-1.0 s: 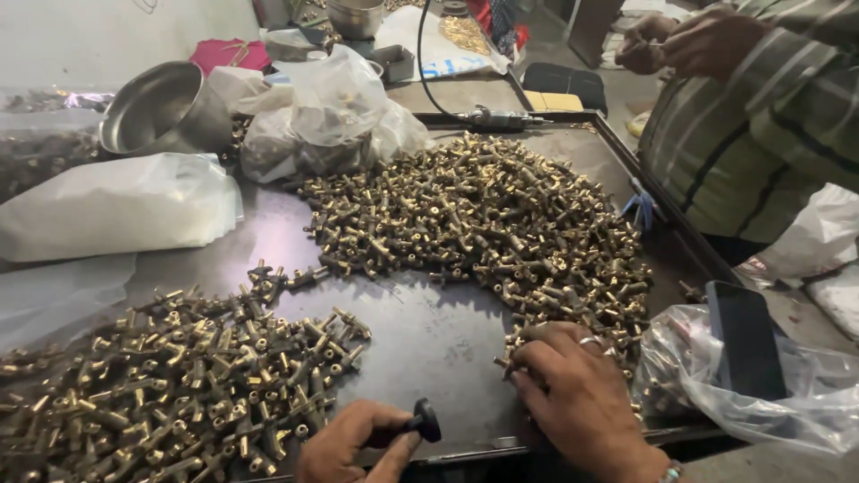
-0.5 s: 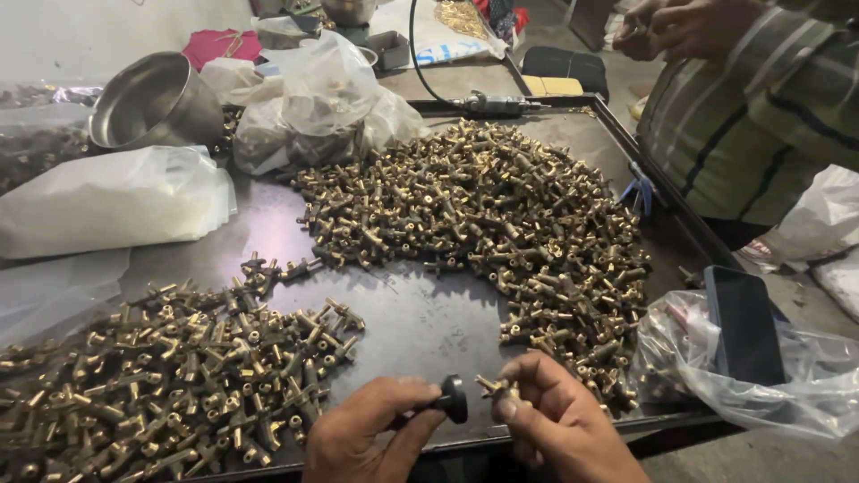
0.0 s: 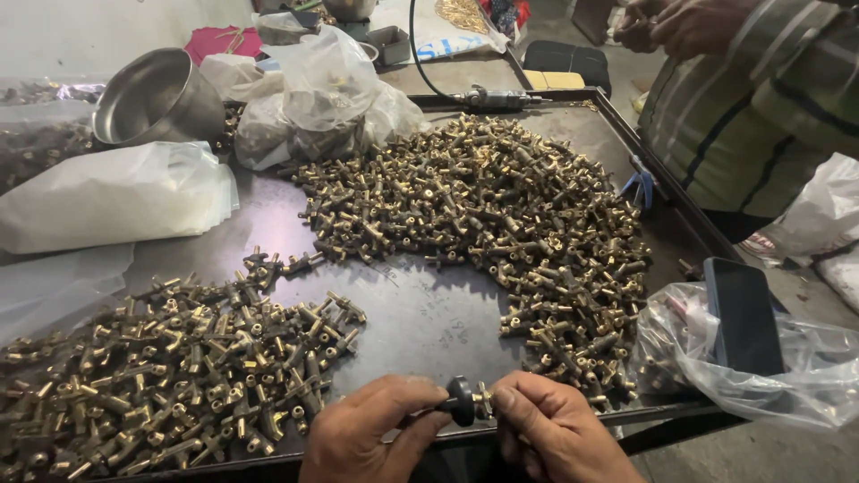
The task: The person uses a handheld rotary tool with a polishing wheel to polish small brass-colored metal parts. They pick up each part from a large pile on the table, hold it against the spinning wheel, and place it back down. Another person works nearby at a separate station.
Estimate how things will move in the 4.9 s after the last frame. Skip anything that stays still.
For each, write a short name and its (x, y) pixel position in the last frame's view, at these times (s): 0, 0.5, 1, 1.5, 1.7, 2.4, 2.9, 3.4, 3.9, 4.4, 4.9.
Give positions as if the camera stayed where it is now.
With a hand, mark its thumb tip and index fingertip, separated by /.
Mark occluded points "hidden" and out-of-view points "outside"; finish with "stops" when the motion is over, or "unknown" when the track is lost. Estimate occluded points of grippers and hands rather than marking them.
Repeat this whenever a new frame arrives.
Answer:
black round-headed hand tool: (458, 401) (445, 409) (437, 398) (434, 401) (437, 401) (468, 386) (471, 405) (469, 402) (420, 381) (430, 392) (435, 393)
small brass fitting: (486, 400) (471, 411) (500, 367) hidden hidden hidden hidden hidden hidden hidden hidden
small brass fitting: hidden hidden hidden hidden (500, 324) (503, 379) (490, 403) (489, 403) (408, 319) hidden hidden
small brass fitting: hidden hidden hidden hidden hidden (492, 302) (492, 302) (492, 302) (489, 307) (487, 310) (493, 324)
left hand: (442, 421)/(439, 397) (427, 422)/(434, 404) (427, 418)/(422, 401) (423, 416)/(418, 390) (426, 419)/(420, 393) (452, 403)/(451, 380) (454, 418)/(454, 395) (451, 415)/(451, 394) (411, 396)/(405, 379) (421, 405)/(414, 384) (425, 408)/(418, 386)
right hand: (502, 394)/(492, 418) (476, 418)/(472, 409) (516, 363)/(503, 387) (513, 346)/(501, 327) (506, 335)/(509, 313) (520, 377)/(513, 360) (508, 416)/(501, 392) (503, 406)/(492, 391) (467, 324)/(447, 283) (492, 311)/(497, 297) (479, 342)/(487, 323)

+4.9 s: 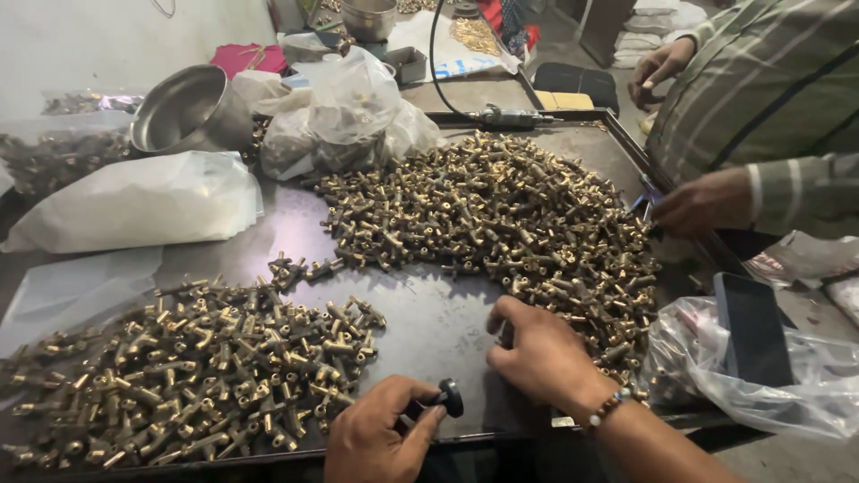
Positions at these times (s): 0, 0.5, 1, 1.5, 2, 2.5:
black round-headed hand tool: (448, 397) (453, 383) (462, 386) (463, 387) (469, 394) (481, 407)
small brass fitting: (503, 333) (479, 371) (481, 385) (490, 383) (488, 398) (497, 409)
left hand: (438, 411)/(431, 389) (438, 399)/(435, 379) (450, 399)/(446, 381) (446, 390)/(450, 379) (449, 410)/(454, 391) (462, 422)/(464, 401)
right hand: (490, 350)/(498, 332) (496, 354)/(492, 371) (497, 368)/(492, 382) (492, 397)/(482, 379) (499, 393)/(495, 412) (506, 413)/(494, 412)

